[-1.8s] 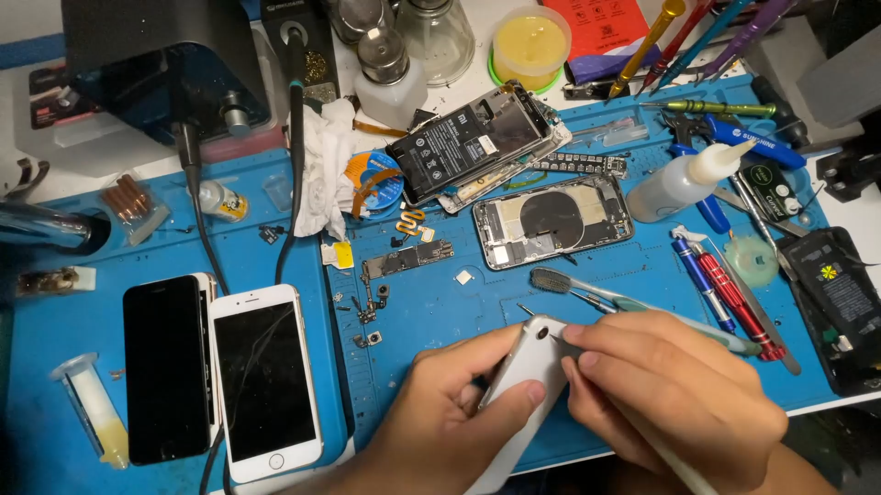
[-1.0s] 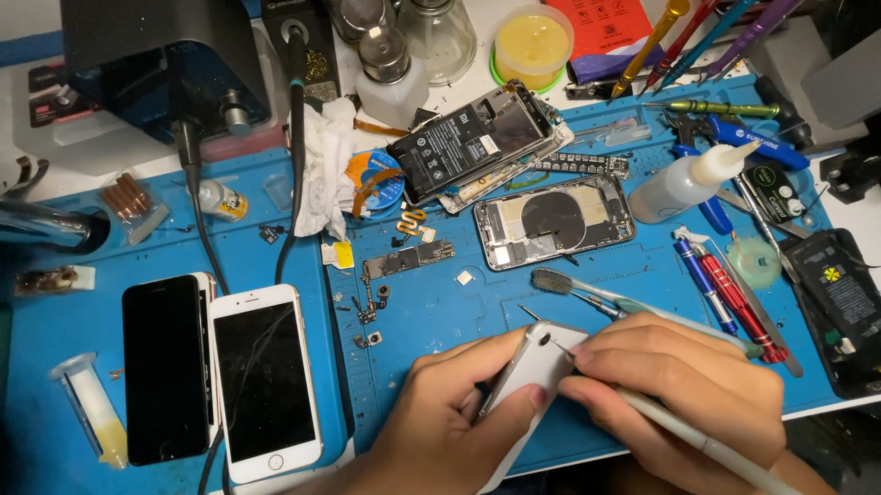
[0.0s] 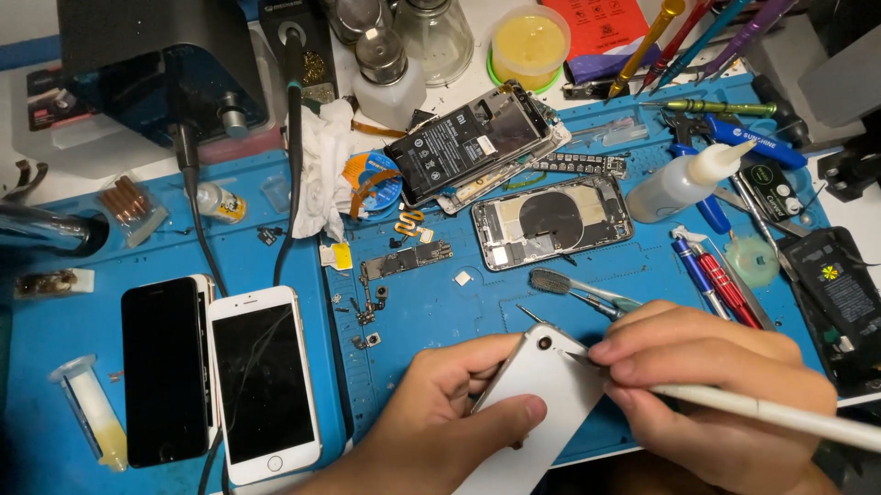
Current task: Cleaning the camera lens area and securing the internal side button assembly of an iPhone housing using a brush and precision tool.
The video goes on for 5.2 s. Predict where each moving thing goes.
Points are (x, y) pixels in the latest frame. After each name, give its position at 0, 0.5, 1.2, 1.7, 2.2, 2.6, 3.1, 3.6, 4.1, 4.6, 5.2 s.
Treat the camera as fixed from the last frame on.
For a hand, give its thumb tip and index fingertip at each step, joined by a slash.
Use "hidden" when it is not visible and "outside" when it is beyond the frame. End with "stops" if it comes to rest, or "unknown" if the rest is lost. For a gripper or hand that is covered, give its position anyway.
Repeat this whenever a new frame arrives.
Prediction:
white-handled precision knife: (736, 404) (717, 420) (718, 411) (718, 399) (704, 424) (671, 444) (708, 421) (709, 422) (666, 444) (713, 401) (708, 417)
left hand: (546, 405)/(570, 354) (543, 402)/(566, 351) (543, 401)/(566, 348) (544, 400)/(568, 345) (543, 402)/(565, 345) (542, 397)/(565, 352) (544, 403)/(574, 363) (544, 403)/(568, 359) (538, 392)/(568, 358) (542, 395)/(564, 374) (537, 393)/(567, 350)
right hand: (600, 386)/(615, 373) (587, 377)/(594, 375) (591, 379)/(598, 373) (599, 374)/(605, 376) (586, 385)/(594, 386) (584, 409)/(587, 393) (587, 380)/(596, 381) (589, 388)/(601, 380) (578, 414)/(584, 396) (598, 382)/(608, 378) (585, 382)/(596, 374)

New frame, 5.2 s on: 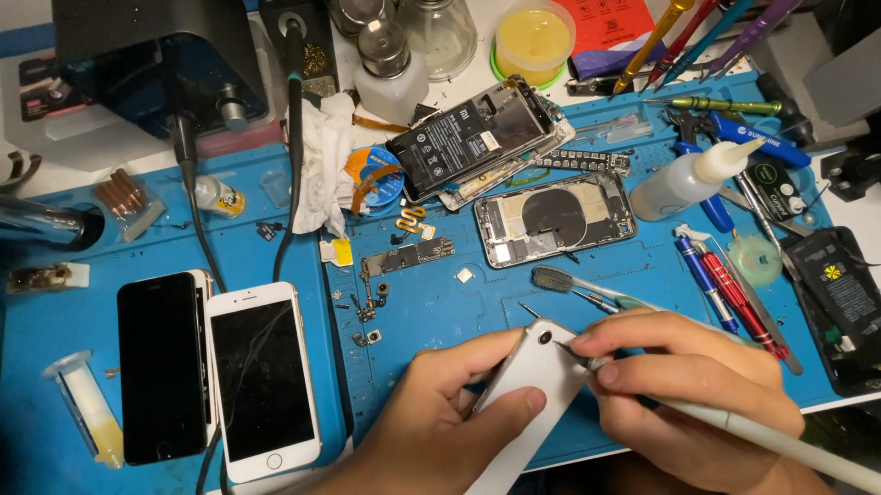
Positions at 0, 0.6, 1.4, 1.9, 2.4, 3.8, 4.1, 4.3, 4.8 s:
white-handled precision knife: (716, 418) (715, 423) (673, 440) (720, 408) (702, 425) (664, 279) stops
teal and white toothbrush: (640, 305) (640, 305) (640, 305) (640, 305) (640, 305) (655, 310) (654, 299) (708, 318) (662, 345)
left hand: (541, 392)/(571, 349) (546, 397)/(570, 348) (536, 387)/(568, 351) (543, 391)/(570, 363) (542, 392)/(571, 344) (542, 384)/(557, 334) (540, 385)/(560, 342) (536, 380)/(557, 334) (536, 387)/(558, 326)
right hand: (590, 381)/(602, 374) (598, 396)/(609, 387) (582, 415)/(587, 394) (598, 383)/(609, 377) (594, 384)/(597, 383) (668, 339)/(661, 295) (713, 340)/(671, 276) (733, 340)/(725, 298) (713, 357)/(682, 336)

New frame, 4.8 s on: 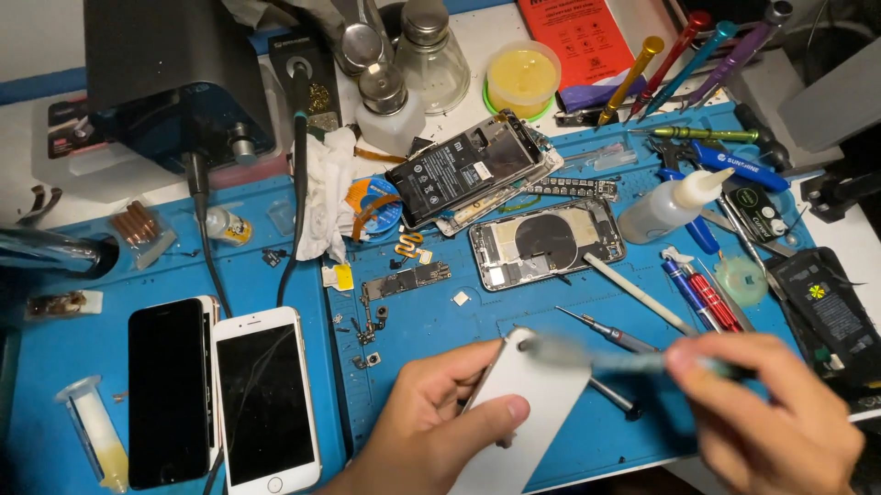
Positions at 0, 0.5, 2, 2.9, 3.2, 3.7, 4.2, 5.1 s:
teal and white toothbrush: (644, 362) (682, 378) (657, 376) (654, 346) (686, 308) (698, 331) (716, 323) (645, 322)
left hand: (524, 403)/(547, 344) (528, 407)/(558, 361) (523, 401)/(545, 377) (523, 401)/(540, 378) (506, 387)/(534, 361) (504, 387)/(535, 357) (507, 388)/(545, 365) (506, 385)/(538, 355)
right hand: (696, 374)/(665, 353) (708, 396)/(708, 357) (687, 389)/(678, 368) (688, 370)/(673, 347) (714, 334)/(724, 302) (716, 353)/(729, 322) (749, 346)/(746, 306) (647, 253)/(744, 156)

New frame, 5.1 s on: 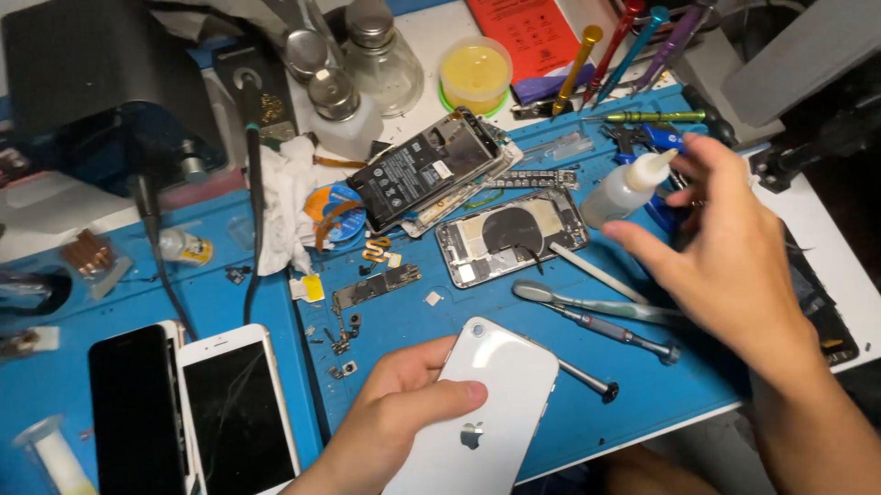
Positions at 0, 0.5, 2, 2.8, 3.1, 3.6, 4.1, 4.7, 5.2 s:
white iPhone housing with Apple logo: (476, 424) (477, 413) (479, 415) (474, 409) (476, 408) (473, 404) stops
teal and white toothbrush: (619, 308) (619, 308) (619, 308) (607, 303) (619, 295) (598, 334) (581, 348) (584, 334) (587, 341)
translucent squeeze bottle with nozzle: (625, 190) (604, 230) (635, 219) (627, 223) stops
left hand: (480, 380)/(512, 347) (447, 379)/(508, 350) (453, 383)/(511, 347) (448, 377)/(507, 345) (448, 375)/(505, 344) (463, 379)/(506, 330) (465, 385)/(509, 339) (464, 385)/(502, 336) (463, 387)/(500, 337)
right hand: (608, 238)/(690, 137) (613, 228)/(600, 189) (603, 256)/(638, 203) (611, 330)/(602, 302) (628, 326)/(609, 284) (634, 356)/(588, 327) (611, 374)/(570, 340) (614, 359)/(577, 326) (614, 363)/(577, 333)

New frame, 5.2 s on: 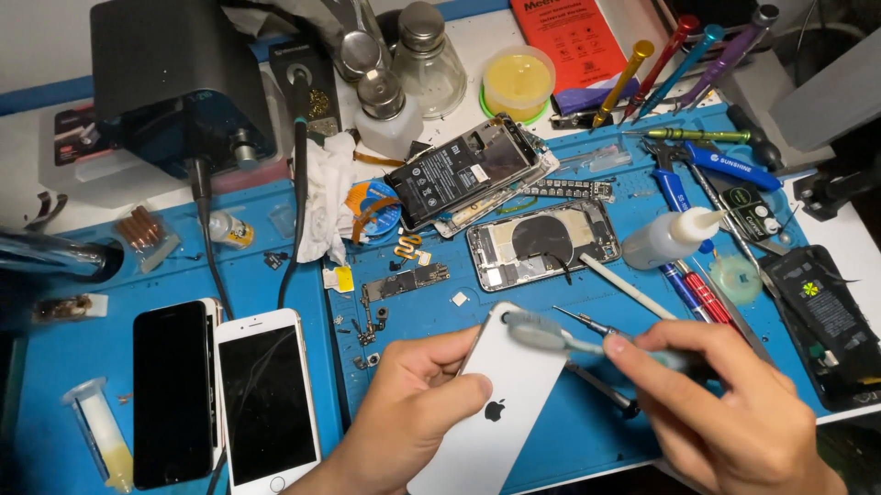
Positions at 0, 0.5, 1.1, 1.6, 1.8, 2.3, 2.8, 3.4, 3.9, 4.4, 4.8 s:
white iPhone housing with Apple logo: (497, 404) (492, 401) (493, 405) (493, 410) (500, 417) (499, 417) (507, 435) (490, 415) (496, 426) (502, 441) (507, 449)
teal and white toothbrush: (621, 352) (618, 340) (608, 361) (656, 328) (608, 356) (620, 342) (611, 323) (623, 293) stops
left hand: (492, 386)/(531, 341) (496, 394)/(530, 340) (497, 398)/(534, 343) (481, 381)/(528, 342) (496, 395)/(542, 348) (496, 398)/(537, 351) (505, 430)/(540, 371) (485, 392)/(526, 336) (491, 407)/(538, 381) (500, 429)/(547, 407) (511, 431)/(566, 401)
right hand: (649, 377)/(612, 343) (627, 360)/(606, 334) (618, 384)/(594, 352) (673, 344)/(654, 316) (665, 376)/(604, 350) (662, 357)/(617, 330) (661, 349)/(607, 325) (626, 328)/(618, 295) (601, 350)/(599, 318) (520, 363)/(516, 354) (563, 348)/(544, 355)

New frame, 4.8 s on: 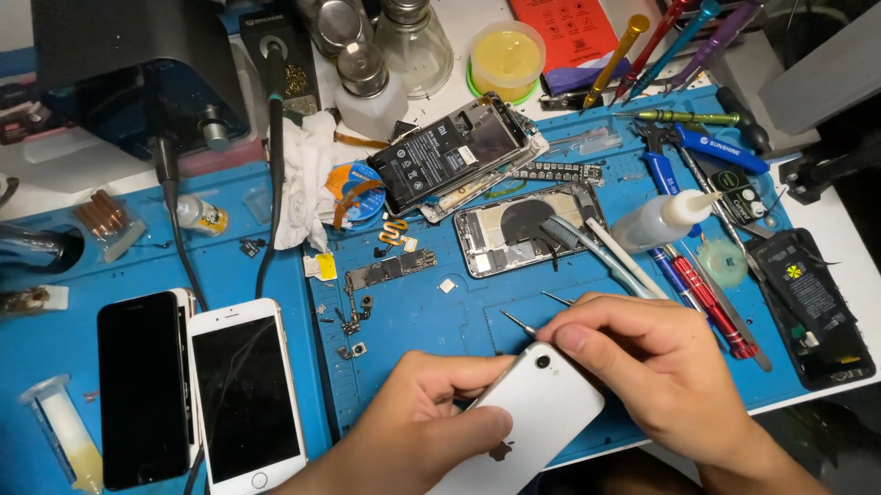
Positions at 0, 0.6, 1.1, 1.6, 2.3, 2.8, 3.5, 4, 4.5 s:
white iPhone housing with Apple logo: (507, 437) (492, 406) (454, 376) (461, 404) (478, 428) (486, 436) (505, 455) stops
white-handled precision knife: (632, 265) (632, 265) (632, 265) (632, 265) (627, 261) (706, 371) (655, 377) (623, 376) (630, 366)
left hand: (512, 419)/(566, 387) (491, 374)/(508, 320) (442, 318)/(463, 289) (446, 328)/(476, 322) (480, 352)/(496, 374) (500, 365)/(535, 355) (526, 409)/(550, 412) (527, 408)/(540, 423) (529, 407)/(531, 428)
right hand: (563, 334)/(543, 340) (665, 316)/(650, 296) (547, 367)/(549, 330) (670, 322)/(667, 293) (659, 292)/(656, 273) (784, 366)/(771, 349) (584, 378)/(603, 365) (579, 392)/(582, 372) (570, 390)/(575, 372)

